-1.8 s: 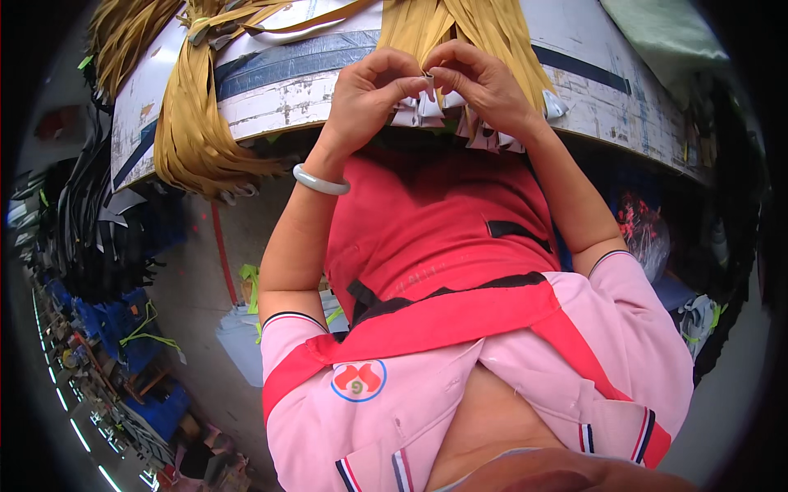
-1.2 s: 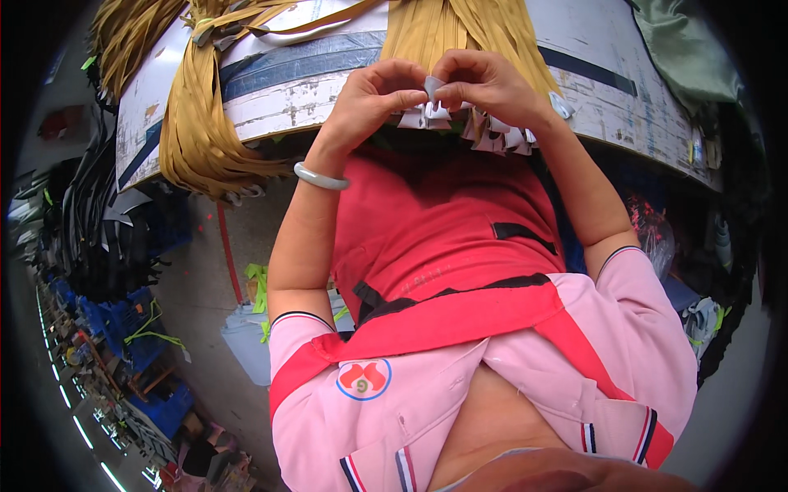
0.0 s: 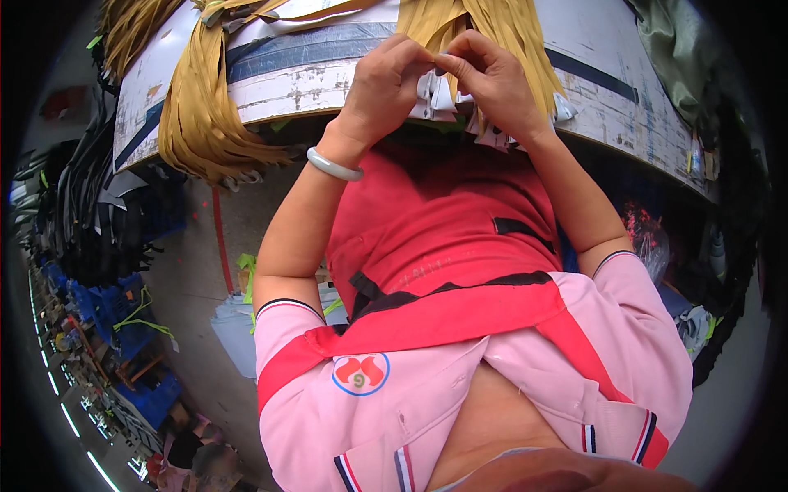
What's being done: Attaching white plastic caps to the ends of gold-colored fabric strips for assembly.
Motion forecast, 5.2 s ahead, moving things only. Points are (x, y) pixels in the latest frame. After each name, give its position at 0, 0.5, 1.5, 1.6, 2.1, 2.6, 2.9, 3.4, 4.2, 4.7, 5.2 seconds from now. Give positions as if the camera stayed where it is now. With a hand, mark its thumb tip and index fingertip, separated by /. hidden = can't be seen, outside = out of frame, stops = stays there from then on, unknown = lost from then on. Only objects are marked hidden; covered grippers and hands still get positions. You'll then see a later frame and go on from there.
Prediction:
gold fabric strip with white-grey cap: (437, 60) (250, 28) hidden hidden hidden hidden hidden hidden hidden hidden hidden
gold fabric strip with white-grey cap: hidden hidden (508, 87) (500, 89) (484, 75) (476, 58) (468, 55) (485, 70) (458, 55) (467, 69) outside
left hand: (416, 61)/(425, 58) (228, 35)/(229, 29) (497, 92)/(498, 86) (488, 90)/(490, 86) (475, 79)/(474, 66) (476, 79)/(476, 61) (461, 61)/(455, 54) (473, 78)/(471, 72) (444, 61)/(448, 53) (444, 70)/(444, 65) (204, 10)/(198, 7)
right hand: (442, 61)/(447, 64) (524, 46)/(523, 55) (511, 96)/(519, 92) (510, 90)/(514, 88) (492, 84)/(489, 72) (488, 70)/(485, 64) (475, 60)/(485, 62) (482, 25)/(491, 28) (476, 60)/(473, 60) (487, 59)/(486, 68) (541, 55)/(536, 63)

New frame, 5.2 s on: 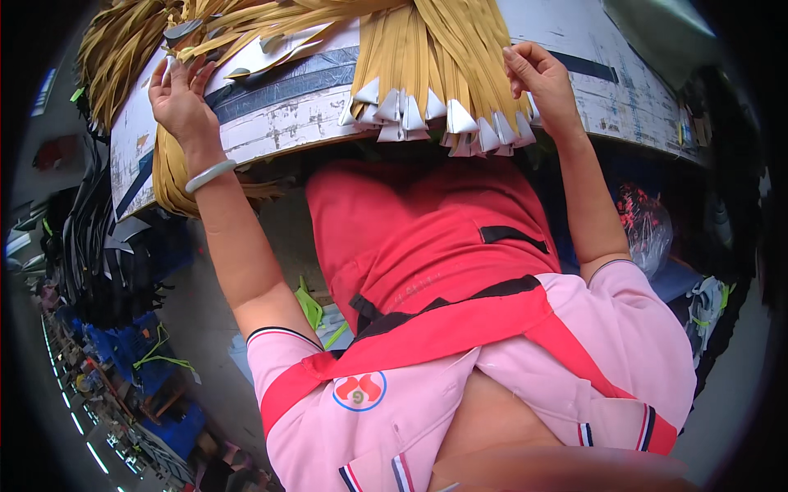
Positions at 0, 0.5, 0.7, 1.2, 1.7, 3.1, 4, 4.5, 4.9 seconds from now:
gold fabric strip with white-grey cap: hidden hidden (489, 120) (464, 95) (445, 86) (234, 43) hidden hidden hidden
gold fabric strip with white-grey cap: hidden hidden hidden hidden hidden hidden (423, 139) (407, 109) (408, 94)
left hand: (175, 63)/(169, 60) (386, 99)/(388, 93) (464, 120)/(482, 95) (450, 106)/(451, 98) (444, 103)/(445, 92) (242, 63)/(236, 61) (416, 144)/(416, 138) (401, 118)/(402, 107) (399, 104)/(400, 92)
right hand: (505, 54)/(502, 63) (510, 141)/(521, 135) (501, 131)/(509, 124) (475, 105)/(466, 90) (456, 99)/(451, 90) (512, 66)/(511, 82) (451, 159)/(448, 154) (420, 104)/(416, 100) (417, 110)/(411, 104)

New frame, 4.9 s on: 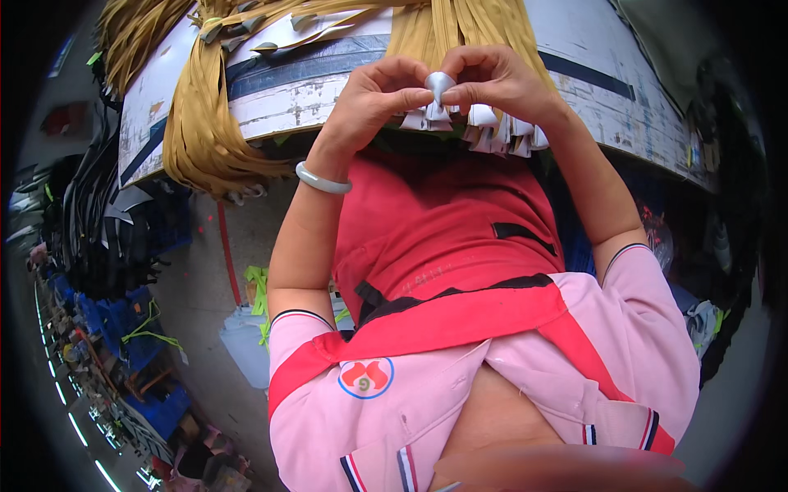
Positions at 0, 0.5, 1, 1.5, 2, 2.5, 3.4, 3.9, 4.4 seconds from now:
gold fabric strip with white-grey cap: (438, 85) (443, 64) (450, 93) hidden hidden hidden hidden hidden hidden
gold fabric strip with white-grey cap: hidden hidden hidden hidden (510, 115) (496, 92) (474, 81) (465, 65) (459, 67)
left hand: (428, 94)/(430, 82) (435, 82)/(430, 67) (440, 106)/(432, 102) (324, 82)/(326, 75) (486, 111)/(496, 104) (481, 89)/(481, 81) (471, 96)/(467, 80) (461, 73)/(451, 70) (446, 77)/(448, 66)
right hand: (447, 101)/(440, 95) (453, 61)/(448, 57) (462, 84)/(470, 95) (527, 122)/(536, 121) (522, 123)/(527, 117) (512, 100)/(508, 91) (482, 85)/(476, 82) (474, 69)/(473, 68) (469, 65)/(464, 61)

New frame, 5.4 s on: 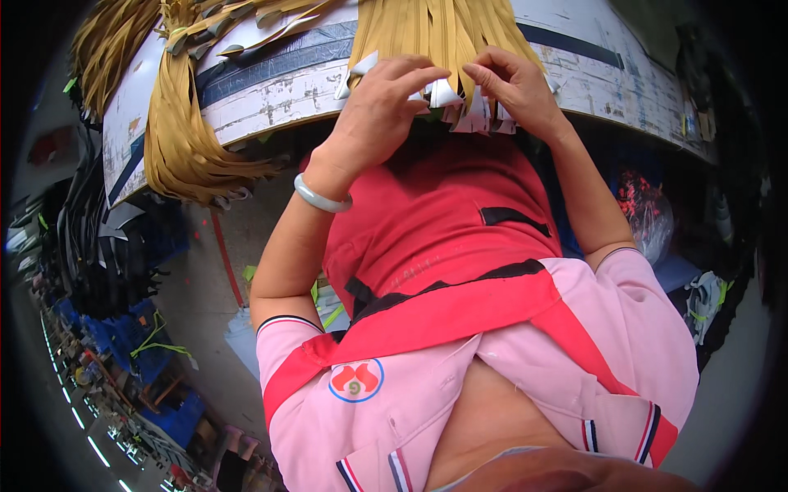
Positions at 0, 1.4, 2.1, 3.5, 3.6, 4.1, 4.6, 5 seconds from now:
gold fabric strip with white-grey cap: hidden hidden hidden (468, 101) (467, 90) (475, 50) (457, 25) (461, 24)
left hand: (423, 101)/(444, 79) (415, 68)/(412, 59) (397, 55)/(399, 52) (446, 123)/(455, 122) (454, 109)/(459, 107) (484, 69)/(475, 61) (466, 47)/(460, 36) (467, 35)/(446, 30)
right hand: (469, 70)/(473, 76) (425, 60)/(431, 61) (429, 45)/(429, 50) (495, 104)/(494, 97) (490, 97)/(492, 91) (482, 49)/(481, 51) (464, 25)/(475, 27) (468, 14)/(467, 18)

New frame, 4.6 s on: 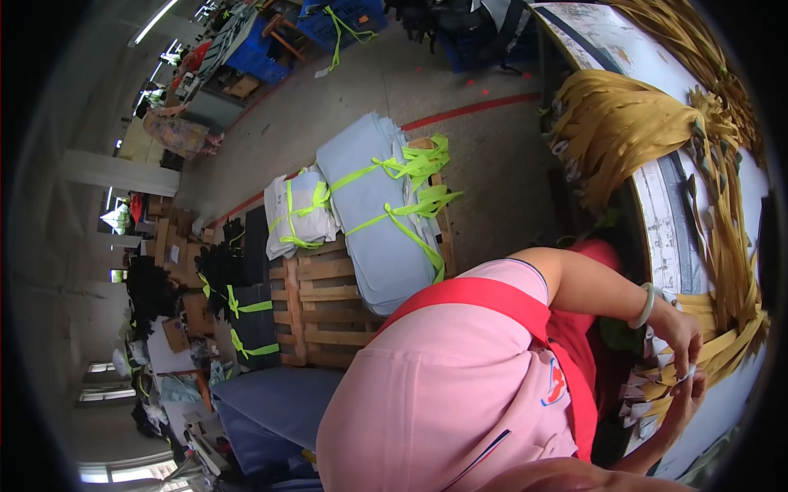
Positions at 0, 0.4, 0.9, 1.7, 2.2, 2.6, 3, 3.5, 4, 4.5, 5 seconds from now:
gold fabric strip with white-grey cap: (691, 370) (690, 371) (688, 360) (694, 351) (680, 359) (722, 216) hidden hidden hidden hidden hidden
gold fabric strip with white-grey cap: hidden hidden hidden hidden hidden hidden (643, 393) (653, 394) (672, 378) (688, 371) (690, 364)
left hand: (680, 379)/(685, 373) (685, 377)/(688, 362) (684, 359)/(687, 350) (685, 350)/(689, 346) (672, 362)/(673, 354) (712, 209)/(712, 210) (664, 316)/(668, 319) (650, 387)/(658, 391) (672, 376)/(676, 376) (684, 368)/(686, 365) (681, 361)/(685, 362)
right hand: (690, 374)/(687, 381) (694, 374)/(691, 373) (687, 361)/(683, 359) (690, 353)/(687, 355) (685, 364)/(680, 364) (676, 405)/(667, 406) (644, 406)/(642, 411) (657, 400)/(659, 397) (670, 388)/(674, 382) (683, 378)/(682, 379) (687, 364)/(687, 367)

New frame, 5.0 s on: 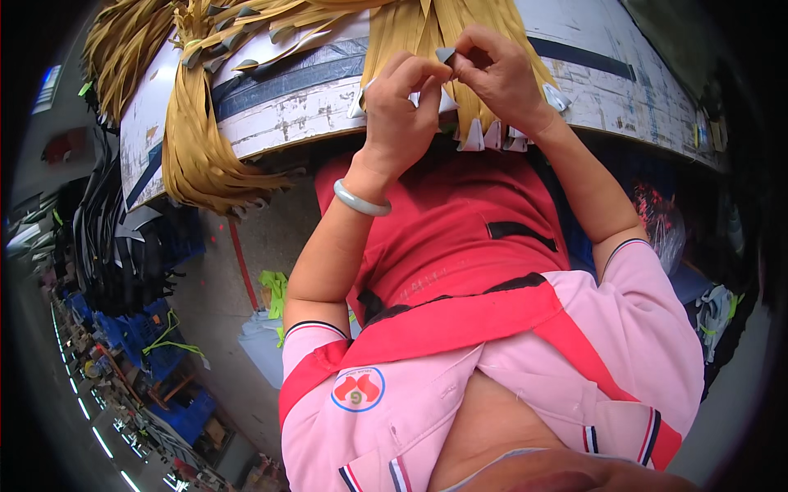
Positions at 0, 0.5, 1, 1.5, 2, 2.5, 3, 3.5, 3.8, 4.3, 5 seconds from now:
gold fabric strip with white-grey cap: (446, 55) (449, 80) (213, 71) hidden hidden hidden hidden hidden hidden hidden hidden
gold fabric strip with white-grey cap: hidden hidden (473, 135) (466, 140) (444, 96) (425, 81) (434, 89) (267, 32) hidden hidden hidden
gold fabric strip with white-grey cap: hidden hidden hidden hidden hidden hidden hidden (490, 64) (491, 61) (455, 71) (455, 51)
left hand: (440, 76)/(440, 71) (439, 88)/(439, 82) (206, 88)/(206, 79) (436, 146)/(443, 135) (441, 104)/(441, 97) (411, 89)/(412, 91) (417, 100)/(416, 92) (257, 61)/(261, 56) (317, 88)/(319, 82) (442, 92)/(433, 70) (450, 67)/(441, 64)
right hand: (450, 57)/(457, 55) (453, 71)/(461, 86) (505, 90)/(508, 99) (481, 152)/(478, 144) (456, 104)/(452, 100) (427, 83)/(447, 81) (447, 68)/(446, 77) (522, 55)/(522, 69) (491, 62)/(497, 43) (444, 42)/(440, 48) (459, 54)/(462, 52)

